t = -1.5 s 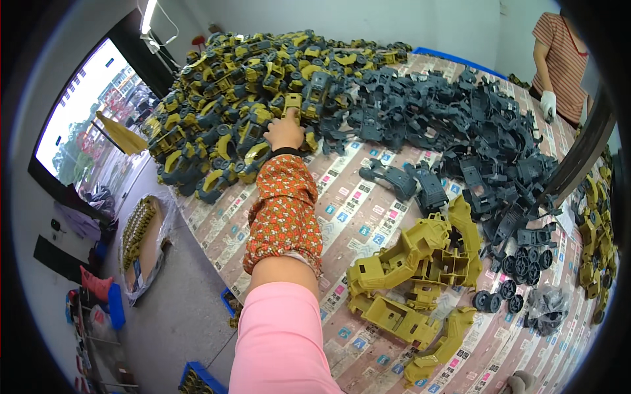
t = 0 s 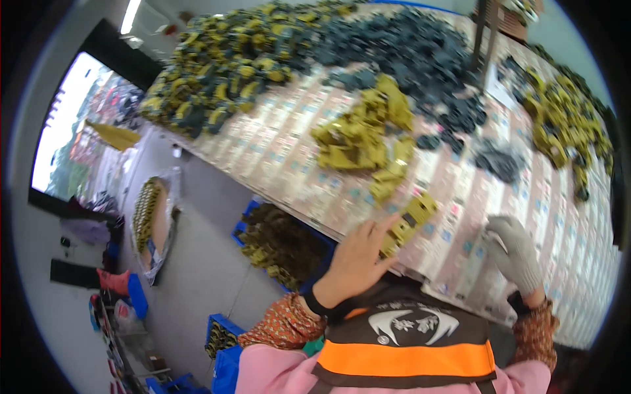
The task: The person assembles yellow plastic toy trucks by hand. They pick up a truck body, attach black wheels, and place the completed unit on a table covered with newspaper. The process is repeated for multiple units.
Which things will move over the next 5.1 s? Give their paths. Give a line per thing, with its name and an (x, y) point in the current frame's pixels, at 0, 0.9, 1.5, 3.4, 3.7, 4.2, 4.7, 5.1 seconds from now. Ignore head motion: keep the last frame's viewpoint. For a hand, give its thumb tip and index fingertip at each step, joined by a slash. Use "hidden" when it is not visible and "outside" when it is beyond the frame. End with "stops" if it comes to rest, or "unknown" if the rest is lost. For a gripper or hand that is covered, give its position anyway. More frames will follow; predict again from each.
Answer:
yellow plastic truck body: (408, 224) (409, 239) (416, 263) (384, 233) (392, 236) (397, 241) (396, 235) (383, 234)
black toy wheel: hidden (473, 170) (455, 220) (380, 189) (389, 194) (400, 202) stops
black toy wheel: (433, 142) (433, 142) (433, 142) (424, 231) (421, 248) (420, 257) (406, 259) (396, 259)
left hand: (393, 258)/(393, 216) (405, 237)/(402, 205) (409, 239)/(417, 226) (375, 210)/(377, 199) (389, 217)/(379, 200) (405, 225)/(373, 189) (404, 227)/(368, 193) (379, 221)/(383, 204)
right hand: (494, 241)/(492, 227) (479, 174)/(479, 162) (460, 230)/(462, 216) (430, 239)/(421, 218) (430, 258)/(420, 235) (425, 271)/(420, 249) (427, 256)/(416, 235) (455, 143)/(463, 140)

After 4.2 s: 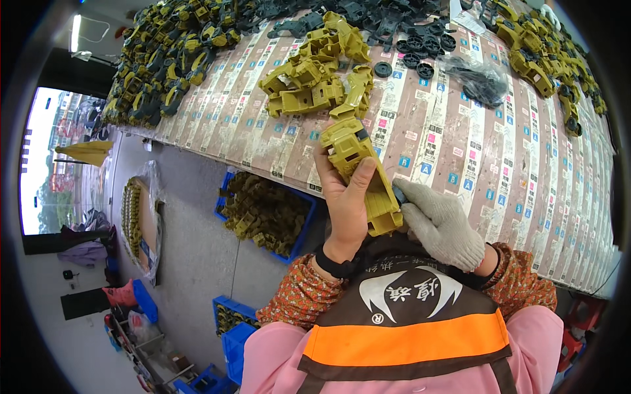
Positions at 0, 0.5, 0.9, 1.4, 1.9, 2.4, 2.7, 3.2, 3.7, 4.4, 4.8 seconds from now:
yellow plastic truck body: (363, 177) (360, 170) (351, 174) (380, 210) (393, 194) (396, 199) (403, 200) (386, 182) (346, 164) (350, 167) (365, 163)
black toy wheel: (398, 195) (383, 199) (371, 201) hidden hidden hidden hidden hidden hidden hidden hidden
black toy wheel: (425, 71) (425, 71) (423, 65) (394, 158) (432, 170) (422, 167) (426, 183) (398, 152) (342, 125) (345, 128) (378, 116)
black toy wheel: (383, 70) (383, 70) (383, 70) (383, 70) (383, 70) (383, 70) (383, 70) (383, 70) (393, 106) (398, 187) (417, 181)
left hand: (372, 158)/(329, 125) (371, 161)/(323, 130) (344, 160)/(349, 142) (378, 170)/(398, 161) (403, 181)/(384, 147) (408, 189)/(383, 149) (416, 203)/(393, 153) (391, 172)/(370, 138) (328, 145)/(337, 131) (351, 149)/(310, 128) (376, 153)/(321, 127)
right hand: (407, 211)/(398, 186) (407, 194)/(391, 171) (423, 70)/(431, 68) (398, 163)/(399, 150) (431, 177)/(430, 161) (425, 179)/(424, 158) (430, 190)/(425, 169) (404, 108)/(397, 102) (397, 115)/(387, 99) (410, 206)/(400, 176) (404, 211)/(399, 167)

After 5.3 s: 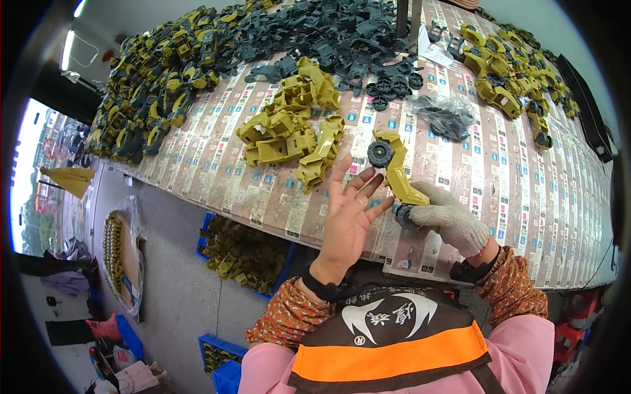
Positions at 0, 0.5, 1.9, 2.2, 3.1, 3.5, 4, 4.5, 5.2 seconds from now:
yellow plastic truck body: (397, 175) (512, 80) hidden hidden hidden hidden hidden hidden hidden
yellow plastic truck body: (321, 152) (321, 152) (355, 212) (371, 222) (359, 247) (359, 245) (360, 242) (320, 231) (322, 221)
black toy wheel: (380, 103) (380, 103) (386, 125) (388, 148) (372, 202) (371, 204) (373, 215) (349, 201) (315, 181)
black toy wheel: hidden hidden hidden hidden hidden hidden hidden (375, 92) (360, 193)
left hand: (364, 196)/(348, 159) (291, 201)/(283, 184) (363, 210)/(348, 190) (383, 228)/(361, 192) (360, 230)/(356, 213) (365, 231)/(354, 210) (368, 235)/(353, 214) (327, 217)/(323, 206) (317, 205)/(326, 197)
right hand: (413, 211)/(402, 190) (521, 68)/(516, 77) (388, 129)/(391, 117) (394, 149)/(396, 142) (378, 211)/(372, 192) (379, 214)/(373, 192) (384, 218)/(373, 202) (382, 80)/(386, 78) (367, 199)/(359, 187)

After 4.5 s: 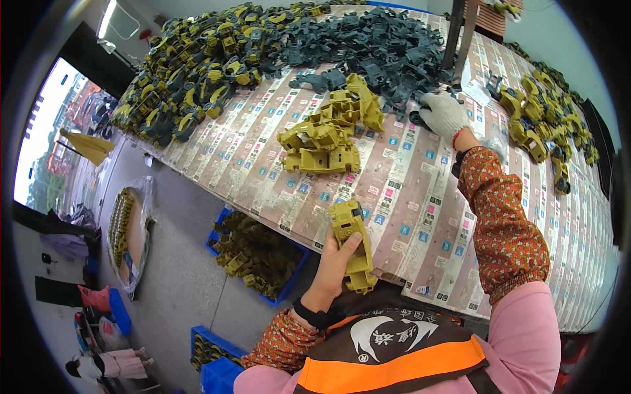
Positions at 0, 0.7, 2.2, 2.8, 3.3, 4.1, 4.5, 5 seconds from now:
yellow plastic truck body: (353, 246) (359, 237) (331, 245) (343, 237) (388, 285) (392, 258) (396, 257) (397, 252)
black toy wheel: (384, 220) (355, 196) (318, 208) (333, 192) hidden hidden hidden hidden
black toy wheel: (418, 117) (396, 215) (358, 254) (372, 249) hidden hidden hidden hidden
black toy wheel: hidden hidden (375, 245) (398, 249) (400, 225) (408, 229) (411, 228) (395, 216)
left hand: (358, 233)/(354, 221) (352, 220)/(360, 214) (320, 232)/(320, 217) (334, 222)/(337, 211) (400, 263)/(390, 228) (397, 248)/(381, 218) (407, 252)/(375, 209) (396, 248)/(381, 210)
right hand: (426, 107)/(430, 105) (402, 222)/(396, 209) (383, 249)/(377, 234) (401, 258)/(392, 237) (409, 236)/(408, 206) (418, 232)/(409, 211) (419, 241)/(416, 214) (415, 242)/(407, 220)

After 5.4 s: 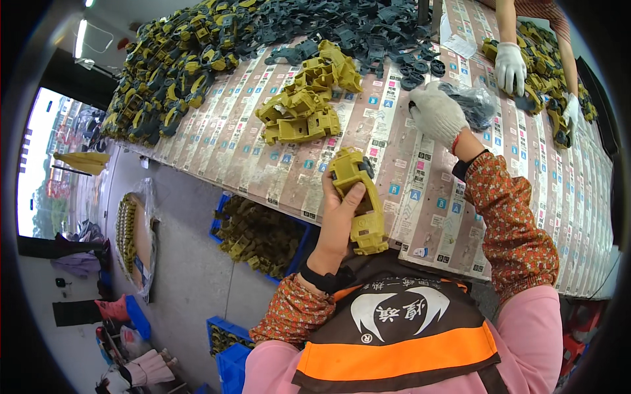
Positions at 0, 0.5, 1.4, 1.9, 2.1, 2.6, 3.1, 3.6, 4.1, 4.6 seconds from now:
yellow plastic truck body: (360, 201) (349, 193) (370, 180) (521, 100) (525, 78) (524, 66) stops
yellow plastic truck body: (290, 105) (290, 105) (290, 105) (290, 105) (290, 105) (291, 106) (248, 96) (391, 224) (396, 222) (373, 210)
black toy wheel: (367, 166) (344, 155) hidden hidden hidden hidden hidden hidden hidden hidden
black toy wheel: (413, 105) (389, 197) (502, 139) (530, 122) hidden hidden hidden hidden hidden hidden
black toy wheel: hidden hidden hidden hidden hidden hidden (409, 85) (421, 158) (422, 165) (410, 188)
left hand: (361, 185)/(347, 163) (345, 174)/(333, 160) (375, 174)/(317, 149) (323, 164)/(317, 150) (297, 137)/(288, 122) (313, 117)/(295, 93) (209, 95)/(226, 89) (349, 168)/(361, 171) (406, 237)/(389, 183) (368, 197)/(381, 184)
right hand: (416, 105)/(421, 99) (392, 204)/(386, 189) (395, 232)/(401, 192) (531, 111)/(525, 115) (539, 79)/(536, 80) (454, 105)/(449, 93) (422, 80)/(417, 74) (426, 158)/(425, 147) (433, 173)/(425, 156) (420, 198)/(408, 172)

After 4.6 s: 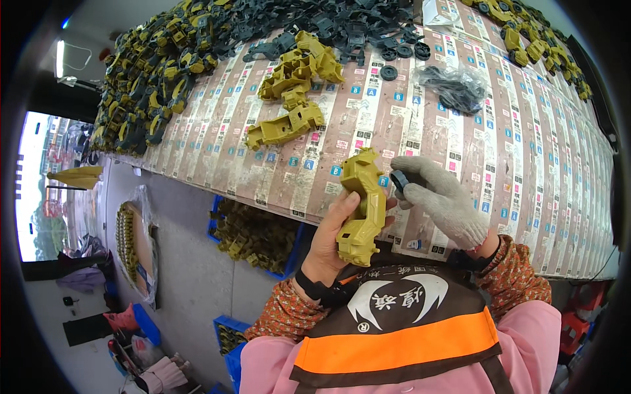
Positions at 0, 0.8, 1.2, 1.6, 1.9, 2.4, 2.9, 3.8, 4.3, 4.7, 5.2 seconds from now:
yellow plastic truck body: (362, 207) (382, 220) (388, 219) (365, 203) (338, 197) (324, 193) (321, 188) (372, 198) (331, 166) (327, 177) (338, 176)
black toy wheel: (398, 181) hidden hidden (370, 171) (343, 163) (318, 156) (312, 151) hidden hidden hidden hidden
black toy wheel: (388, 73) (388, 73) (388, 73) (388, 73) (387, 88) (385, 117) (366, 202) hidden hidden hidden hidden
left hand: (355, 194)/(369, 178) (393, 215)/(372, 181) (396, 219)/(380, 184) (369, 191)/(359, 168) (329, 181)/(333, 168) (306, 174)/(317, 165) (311, 174)/(302, 162) (381, 203)/(359, 149) (324, 160)/(317, 138) (330, 166)/(325, 153) (333, 162)/(334, 149)
right hand: (410, 191)/(396, 165) (407, 210)/(402, 180) (411, 213)/(407, 189) (398, 114)/(395, 104) (393, 83)/(389, 75) (390, 124)/(386, 112) (376, 213)/(365, 190) (396, 183)/(381, 144) (390, 158)/(386, 148) (425, 46)/(429, 43) (391, 117)/(382, 102)

